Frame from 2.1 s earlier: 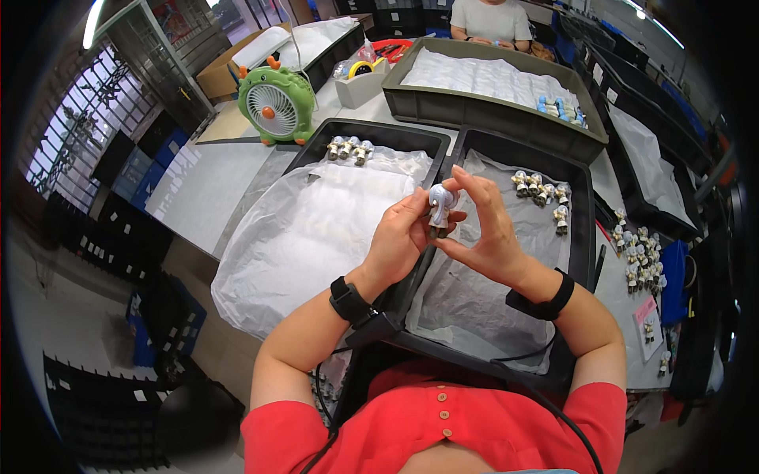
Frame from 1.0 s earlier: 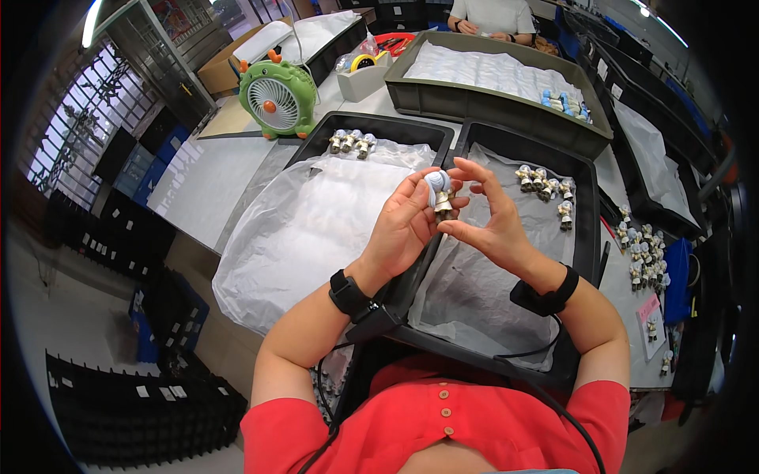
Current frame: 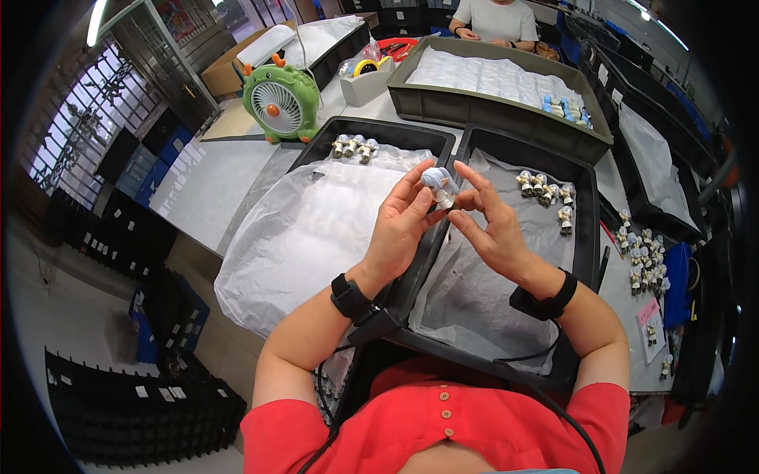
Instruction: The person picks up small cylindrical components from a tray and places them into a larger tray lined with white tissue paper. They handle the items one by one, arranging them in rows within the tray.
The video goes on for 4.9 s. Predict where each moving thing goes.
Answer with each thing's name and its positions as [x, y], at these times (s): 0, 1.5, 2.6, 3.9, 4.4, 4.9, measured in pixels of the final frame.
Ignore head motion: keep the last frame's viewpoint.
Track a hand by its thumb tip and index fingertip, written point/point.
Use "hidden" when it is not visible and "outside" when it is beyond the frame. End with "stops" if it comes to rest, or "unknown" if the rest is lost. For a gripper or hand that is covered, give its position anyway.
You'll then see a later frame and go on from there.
small white figurine with pale blue hair: [440, 187] [372, 141] hidden [385, 151] stops
small white figurine with pale blue hair: [524, 182] [524, 182] [521, 167] [457, 208] stops
left hand: [426, 188]/[431, 161] [378, 144]/[364, 137] [421, 164]/[418, 148] [438, 197]/[453, 184] [441, 200]/[454, 185] [437, 196]/[454, 186]
right hand: [454, 215]/[457, 166] [461, 204]/[464, 157] [509, 174]/[513, 153] [452, 248]/[469, 159] stops

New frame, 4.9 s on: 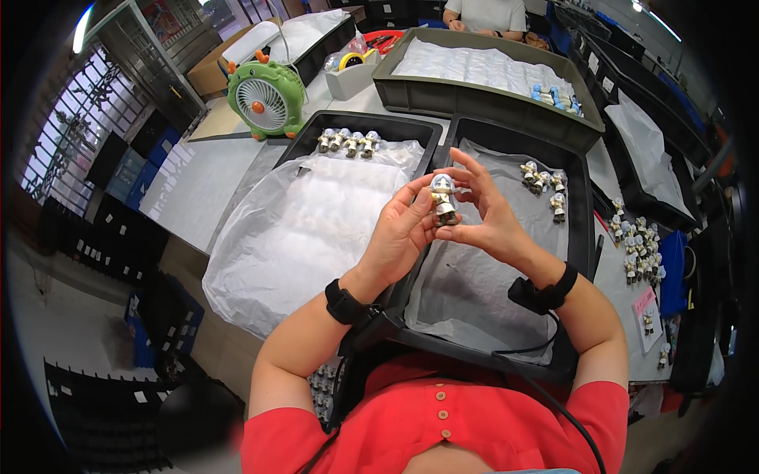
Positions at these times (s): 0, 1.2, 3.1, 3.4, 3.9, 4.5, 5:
small white figurine with pale blue hair: [444, 198] [448, 207] [385, 138] [390, 146] [386, 146] stops
small white figurine with pale blue hair: [529, 172] [529, 172] [529, 172] [529, 172] [529, 172] [514, 163] [469, 184]
left hand: [423, 188]/[441, 177] [433, 195]/[457, 187] [387, 140]/[378, 130] [386, 145]/[381, 136] [381, 148]/[377, 137] [393, 171]/[406, 132] [464, 207]/[451, 159]
right hand: [440, 238]/[456, 151] [437, 251]/[451, 156] [466, 183]/[467, 180] [477, 174]/[477, 172] [473, 184]/[476, 179] [510, 169]/[517, 153] [461, 197]/[468, 162]

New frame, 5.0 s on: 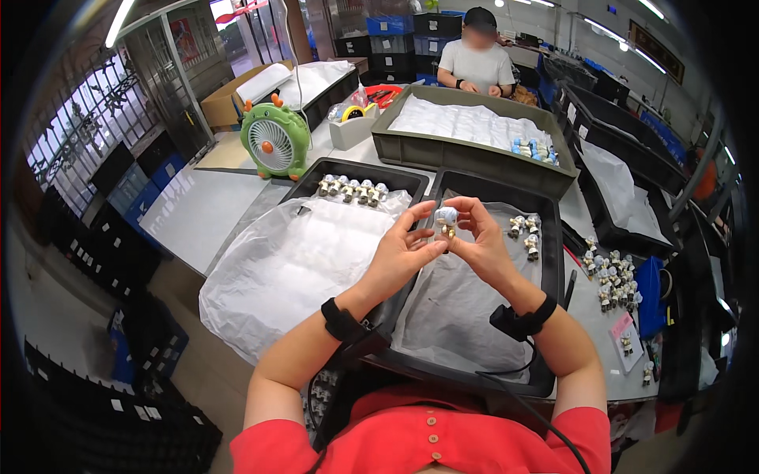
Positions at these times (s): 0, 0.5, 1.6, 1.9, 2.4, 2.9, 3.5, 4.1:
small white figurine with pale blue hair: [446, 224] [430, 235] [431, 234] [427, 233] [431, 236] [431, 239] [425, 238] [423, 236]
left hand: [442, 244]/[433, 205] [426, 239]/[427, 212] [418, 230]/[430, 204] [412, 229]/[427, 209] [436, 247]/[444, 221] [432, 250]/[441, 225] [429, 242]/[438, 221] [409, 226]/[430, 217]
right hand: [439, 236]/[447, 207] [429, 271]/[434, 214] [433, 263]/[439, 212] [435, 262]/[439, 215] [430, 264]/[445, 216] [430, 267]/[434, 230] [446, 263]/[448, 241] [435, 266]/[438, 220]

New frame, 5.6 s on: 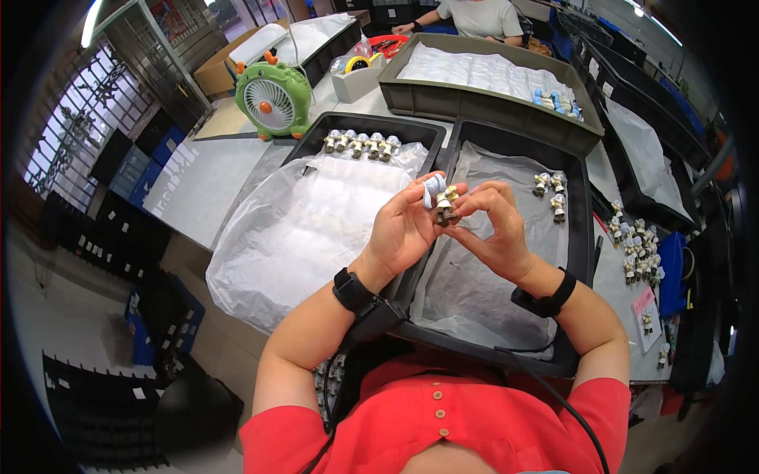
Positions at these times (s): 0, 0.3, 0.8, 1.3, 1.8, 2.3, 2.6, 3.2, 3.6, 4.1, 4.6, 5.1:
small white figurine with pale blue hair: [440, 198] [445, 196] [415, 153] [406, 145] [404, 153] stops
small white figurine with pale blue hair: [559, 207] [559, 207] [559, 207] [559, 207] hidden hidden hidden [465, 204] [457, 205] [456, 205] [450, 210] [450, 209]
left hand: [418, 186]/[442, 173] [425, 185]/[442, 167] [419, 154]/[413, 140] [403, 150]/[400, 143] [404, 151]/[399, 135] [463, 266]/[474, 238] [491, 286]/[499, 260] [465, 207]/[461, 193] [462, 214]/[462, 193] [461, 213]/[461, 193] [457, 207]/[461, 195] [457, 207]/[461, 197]
right hand: [453, 228]/[465, 211] [453, 223]/[463, 208] [483, 183]/[488, 175] [502, 169]/[505, 162] [515, 157]/[517, 151] [555, 207]/[555, 196] [556, 206]/[555, 194] [467, 216]/[469, 187] [459, 221]/[460, 191] [459, 226]/[458, 191] [456, 242]/[454, 181] [457, 239]/[455, 182]

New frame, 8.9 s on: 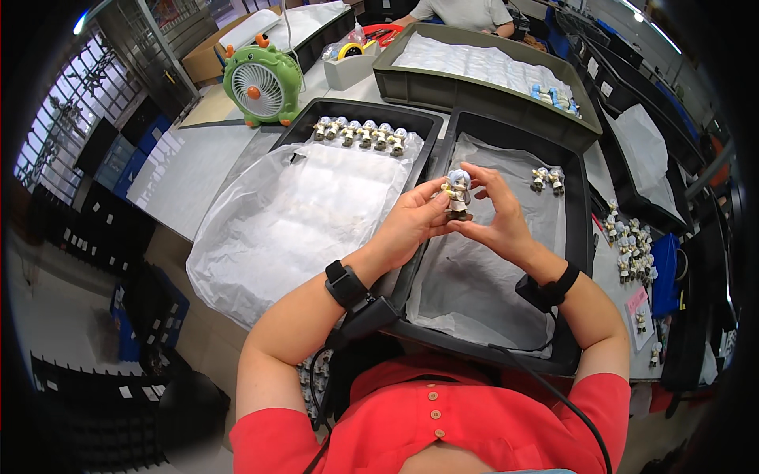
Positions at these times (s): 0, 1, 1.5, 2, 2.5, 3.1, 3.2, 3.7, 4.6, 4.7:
small white figurine with pale blue hair: [458, 194] [461, 219] [457, 216] [451, 200] [408, 174] [415, 139] stops
white tissue paper sheet: [291, 225] [291, 225] [291, 225] [291, 225] [291, 225] [291, 225] [291, 225] [291, 225] [275, 246] [275, 246]
left hand: [447, 192]/[457, 180] [459, 212]/[471, 196] [454, 212]/[475, 183] [443, 183]/[465, 175] [393, 157]/[403, 152] [418, 136]/[407, 128] [421, 142]/[412, 133] [330, 134]/[330, 130] [313, 153]/[314, 150] [315, 152]/[315, 148]
right hand: [459, 223]/[465, 165] [451, 235]/[459, 176] [449, 242]/[468, 170] [454, 233]/[467, 171] [469, 203]/[475, 165] [483, 190]/[482, 166] [484, 192]/[483, 168] [475, 202]/[472, 190] [404, 167]/[402, 156] [404, 166]/[402, 157]

